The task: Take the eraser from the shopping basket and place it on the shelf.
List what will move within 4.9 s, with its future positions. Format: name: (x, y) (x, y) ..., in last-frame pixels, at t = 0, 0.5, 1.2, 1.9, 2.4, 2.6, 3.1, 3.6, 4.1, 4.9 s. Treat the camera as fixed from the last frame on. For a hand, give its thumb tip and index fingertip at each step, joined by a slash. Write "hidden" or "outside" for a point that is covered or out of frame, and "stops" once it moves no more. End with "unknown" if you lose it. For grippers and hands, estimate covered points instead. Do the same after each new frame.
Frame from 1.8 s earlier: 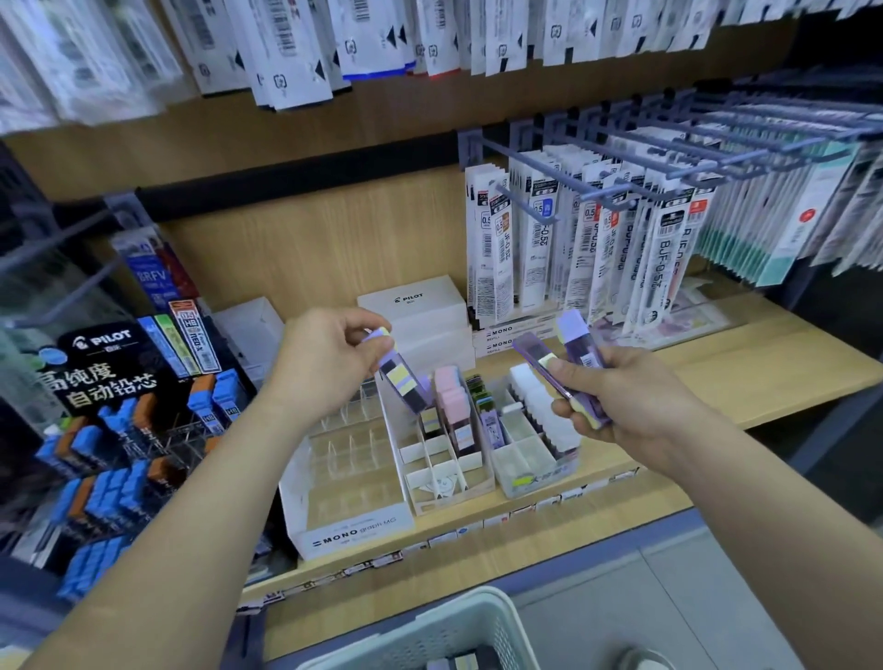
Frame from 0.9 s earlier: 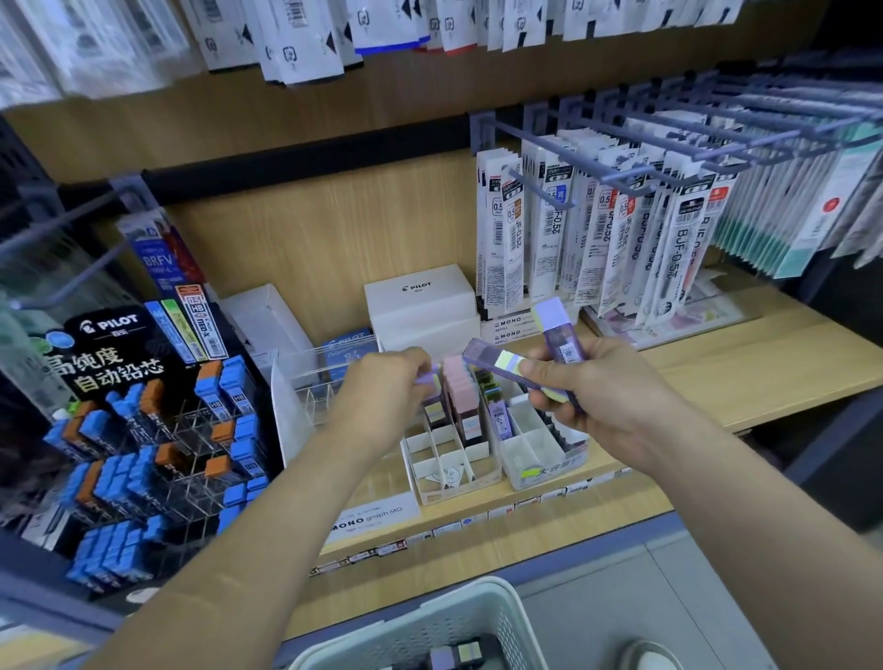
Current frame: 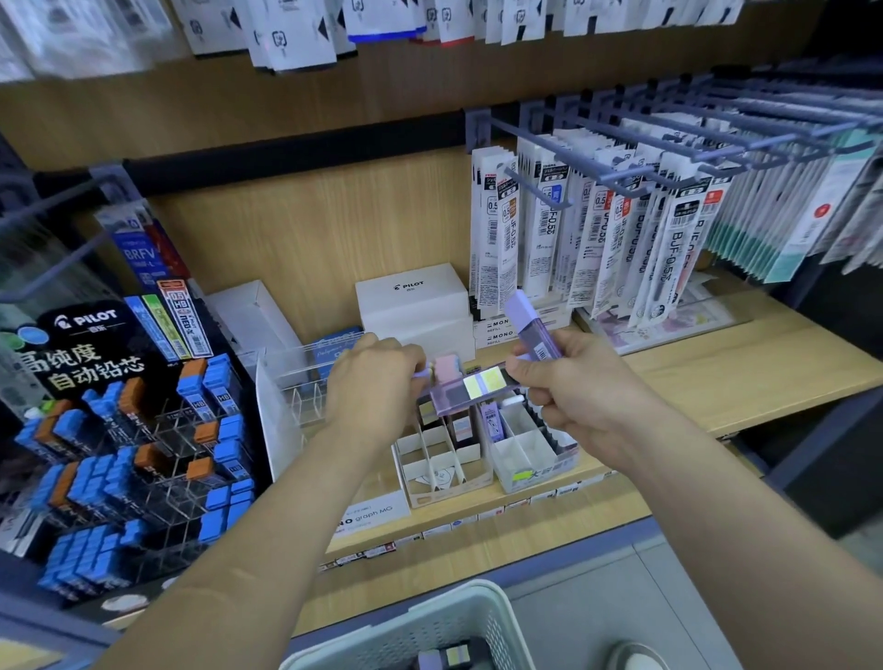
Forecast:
purple-capped lead case: (480, 385) (437, 434) (421, 353) (425, 396) (425, 397) (425, 396) (422, 401) hidden hidden hidden
purple-capped lead case: (534, 333) (498, 344) (497, 344) (512, 362) (507, 370) (507, 343) (488, 380) (418, 388) (422, 399) (431, 406)
left hand: (418, 369)/(418, 363) (477, 420)/(490, 362) (403, 330)/(402, 327) (427, 383)/(424, 382) (421, 375)/(415, 380) (418, 368)/(421, 369) (429, 304)/(438, 321) (410, 360)/(414, 352) (416, 386)/(425, 370) (423, 381)/(428, 370)
right hand: (505, 366)/(512, 359) (459, 380)/(470, 377) (476, 354)/(474, 373) (496, 357)/(487, 367) (492, 354)/(482, 368) (489, 339)/(476, 358) (468, 369)/(455, 373) (496, 381)/(476, 375) (486, 409)/(450, 383) (485, 410)/(455, 367)

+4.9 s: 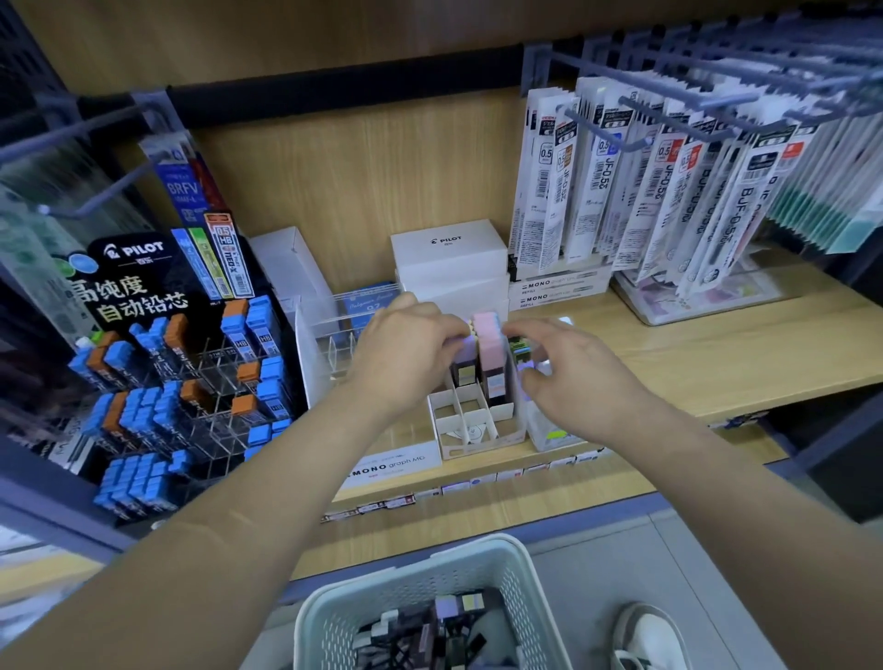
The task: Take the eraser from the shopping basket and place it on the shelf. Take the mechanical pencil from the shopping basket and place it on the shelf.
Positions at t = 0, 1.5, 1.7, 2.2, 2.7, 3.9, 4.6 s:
slim black lead case: hidden hidden hidden (385, 626) (366, 615) (334, 591) (339, 456)
lilac lead case with yellow label: hidden hidden hidden outside (399, 663) (395, 637) (429, 482)
green-capped lead case: hidden hidden hidden hidden outside outside (505, 607)
slim black lead case: hidden hidden hidden hidden hidden (444, 591) (453, 413)
pink-capped lead case: hidden hidden hidden (452, 642) (467, 616) (439, 633) (456, 466)
left hand: (463, 333)/(467, 324) outside/(392, 629) outside/(419, 644) (411, 630)/(410, 628) (394, 608)/(398, 614) (345, 558)/(358, 599) (338, 412)/(369, 433)
right hand: (525, 366)/(496, 322) (419, 647)/(447, 628) (417, 666)/(434, 646) (434, 625)/(438, 633) (451, 612)/(450, 615) (396, 645)/(413, 630) (398, 498)/(387, 483)

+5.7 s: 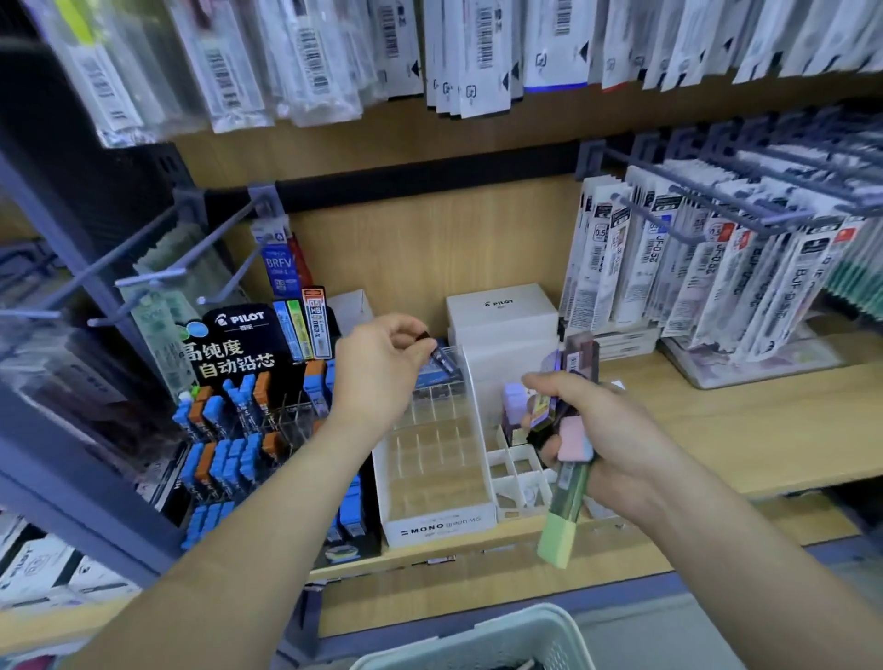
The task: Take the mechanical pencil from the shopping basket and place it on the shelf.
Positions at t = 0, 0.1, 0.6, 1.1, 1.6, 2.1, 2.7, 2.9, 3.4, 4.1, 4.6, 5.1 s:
slim black lead case: (436, 355) (440, 363) (456, 379) hidden hidden hidden hidden (464, 377) (464, 377) hidden hidden hidden
lilac lead case with yellow label: (538, 407) (533, 407) (521, 418) (518, 408) (488, 404) (494, 408) (590, 439) (589, 443) (592, 443) stops
green-capped lead case: (564, 514) (565, 522) (572, 543) (560, 534) (623, 482) (631, 492) (679, 492) (674, 505) (634, 474) (549, 412) (536, 376) (489, 394)
slim black lead case: hidden hidden (538, 458) (533, 449) (631, 401) (640, 402) (684, 406) (672, 415) (660, 399) (646, 420) (644, 436) (643, 426)
slim black lead case: hidden hidden hidden (577, 378) (625, 366) (671, 354) (727, 361) (712, 368) (713, 369) (661, 355) (647, 361) (662, 366)
pink-capped lead case: (577, 401) (569, 407) (560, 424) (559, 414) (654, 379) (643, 388) (692, 395) (682, 407) (667, 401) (647, 395) (636, 399) (642, 406)
left hand: (429, 337)/(427, 332) (439, 346)/(438, 340) (452, 348)/(455, 350) (491, 355)/(490, 369) (455, 399)/(468, 384) (488, 379)/(500, 370) (590, 406)/(596, 400) (586, 430)/(580, 427) (660, 485)/(639, 465) (547, 405)/(563, 432) (516, 367)/(519, 357) (487, 370)/(475, 389)
right hand: (518, 385)/(524, 392) (512, 395)/(516, 398) (503, 423)/(508, 419) (498, 408)/(509, 409) (598, 343)/(607, 361) (605, 347)/(613, 373) (650, 353)/(662, 379) (637, 365)/(647, 392) (646, 346)/(644, 374) (603, 359)/(573, 374) (578, 380)/(575, 391) (599, 354)/(604, 387)

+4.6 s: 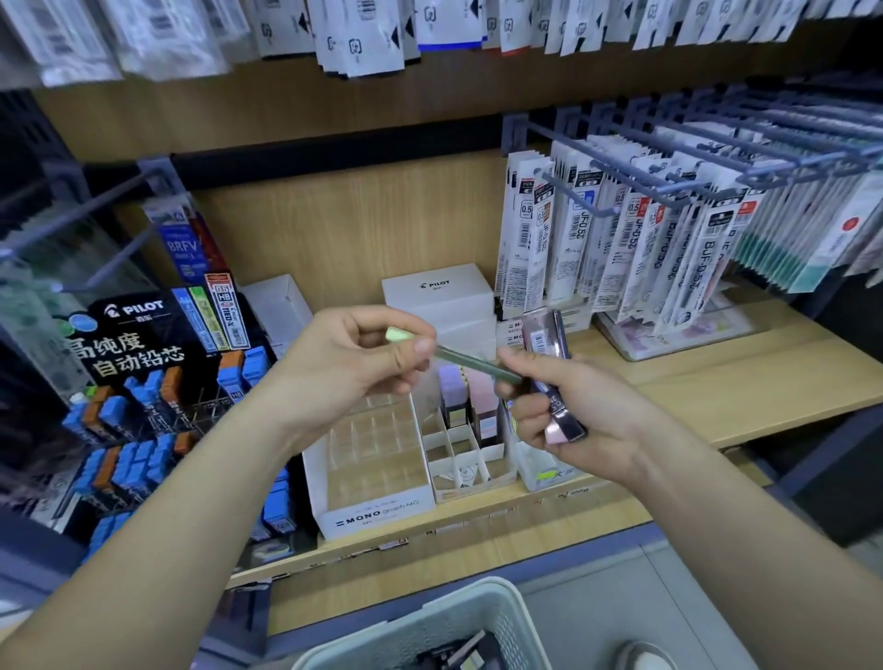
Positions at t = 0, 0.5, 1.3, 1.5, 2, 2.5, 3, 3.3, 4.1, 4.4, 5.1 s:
green-capped lead case: (453, 356) (419, 378) (431, 405) (431, 405) (432, 408) (428, 408) (431, 406) (429, 404) (423, 397) stops
slim black lead case: (559, 410) (563, 401) (556, 411) (554, 415) (553, 416) (553, 414) (534, 413) (504, 412) (489, 362) (485, 380) (387, 347)
slim black lead case: (560, 336) (580, 341) (566, 349) (562, 352) (560, 351) (561, 349) (549, 352) (549, 361) (551, 340) (558, 333) (526, 343)
pink-capped lead case: (550, 374) (562, 382) (553, 394) (551, 398) (548, 398) (548, 396) (532, 401) (514, 396) (523, 377) (528, 366) (501, 373)
left hand: (430, 348)/(437, 338) (415, 353)/(404, 374) (437, 363)/(428, 370) (432, 362)/(429, 364) (436, 372)/(437, 367) (430, 380)/(429, 379) (429, 362)/(425, 360) (499, 357)/(493, 368) (462, 361)/(457, 355) (489, 407)/(510, 342) (383, 325)/(388, 310)
right hand: (496, 359)/(493, 370) (519, 331)/(527, 365) (511, 343)/(510, 377) (506, 348)/(504, 380) (503, 350)/(503, 381) (506, 348)/(504, 378) (495, 358)/(493, 382) (485, 385)/(469, 378) (514, 331)/(509, 376) (516, 325)/(512, 366) (480, 346)/(481, 371)

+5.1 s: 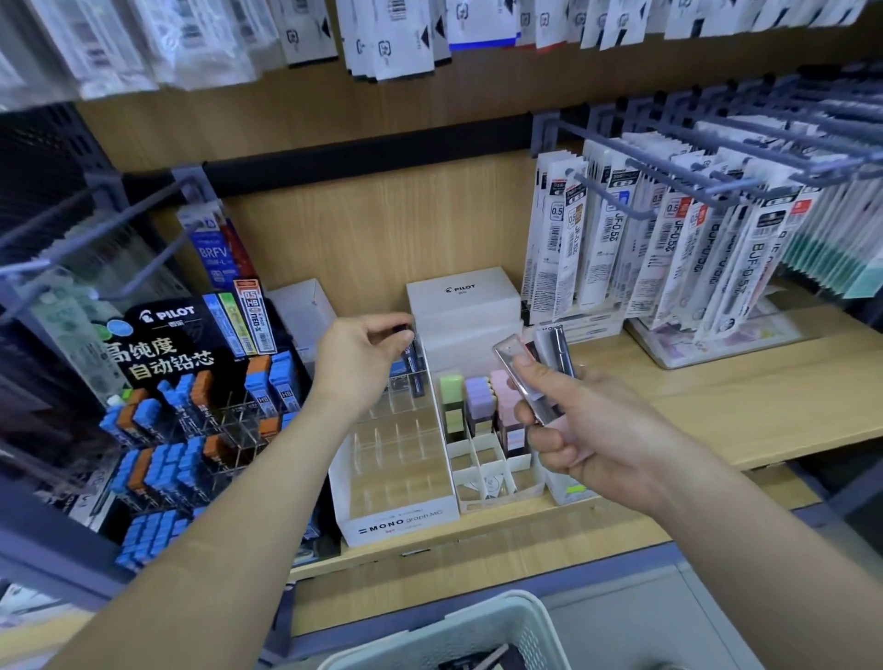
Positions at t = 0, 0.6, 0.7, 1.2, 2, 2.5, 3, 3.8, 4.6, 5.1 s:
slim black lead case: (557, 352) (540, 365) (536, 369) (503, 369) (422, 327) (413, 352) (409, 354) hidden hidden (409, 354)
slim black lead case: hidden hidden hidden (505, 449) (505, 397) (505, 368) (489, 385) (453, 383) (389, 337) (417, 403)
pink-capped lead case: (530, 383) (523, 408) (518, 410) (494, 438) (523, 371) (531, 375) stops
left hand: (407, 330)/(413, 315) (415, 355)/(411, 346) (413, 348)/(408, 337) (489, 342)/(493, 346) (396, 312)/(396, 293) (401, 341)/(408, 327) (389, 337)/(404, 325) (432, 367)/(430, 364) (389, 321)/(383, 299) (419, 384)/(422, 368)
right hand: (508, 355)/(508, 380) (491, 377)/(495, 408) (486, 385)/(487, 412) (455, 420)/(468, 437) (473, 352)/(490, 361) (483, 357)/(482, 364) (481, 370)/(473, 374) (476, 365)/(483, 365) (489, 360)/(479, 364) (484, 367)/(474, 371)

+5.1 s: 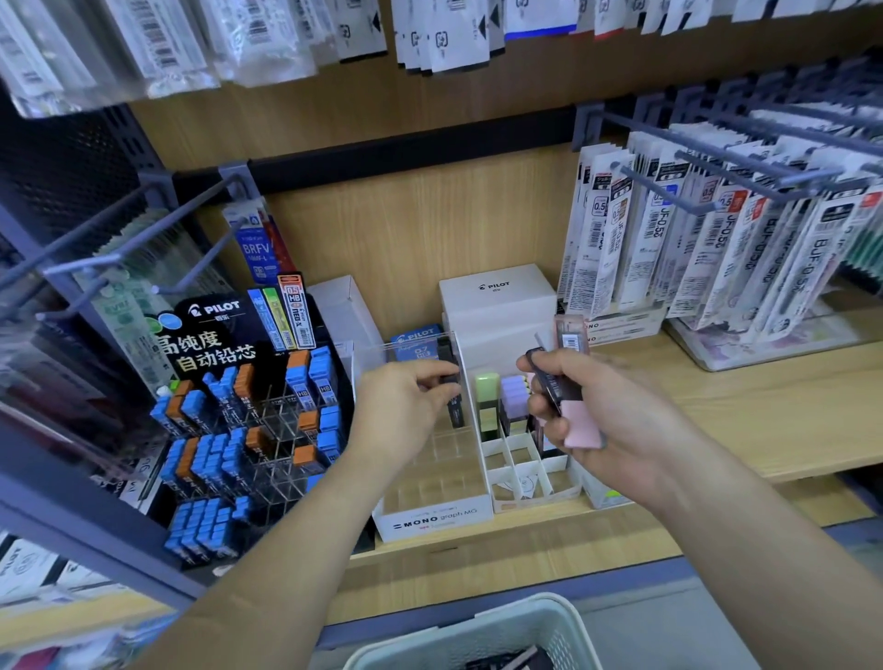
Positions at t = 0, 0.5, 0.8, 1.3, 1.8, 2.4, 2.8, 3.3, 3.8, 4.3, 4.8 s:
slim black lead case: (548, 383) (527, 390) (513, 393) (503, 368) (439, 370) (460, 410) (457, 410) stops
slim white translucent lead case: hidden hidden (534, 359) (541, 356) (549, 354) (537, 365) (501, 374) (494, 406) (457, 365) (384, 325) (412, 355)
pink-capped lead case: (577, 381) (569, 388) (566, 387) (568, 373) (576, 370) (581, 380) (577, 383) (554, 370) (530, 383) (555, 372) (555, 374)
left hand: (456, 381)/(458, 366) (459, 394)/(455, 377) (459, 328)/(471, 361) (485, 374)/(475, 377) (447, 368)/(448, 332) (468, 396)/(469, 380) (455, 379)/(454, 377) (508, 420)/(489, 401) (470, 366)/(457, 325) (385, 307)/(380, 286) (392, 345)/(416, 339)
right hand: (526, 365)/(515, 369) (517, 377)/(513, 375) (507, 384)/(503, 376) (514, 337)/(517, 357) (537, 353)/(513, 356) (526, 357)/(518, 359) (511, 390)/(513, 370) (483, 358)/(502, 392) (500, 367)/(478, 367) (521, 353)/(500, 348) (522, 362)/(494, 357)

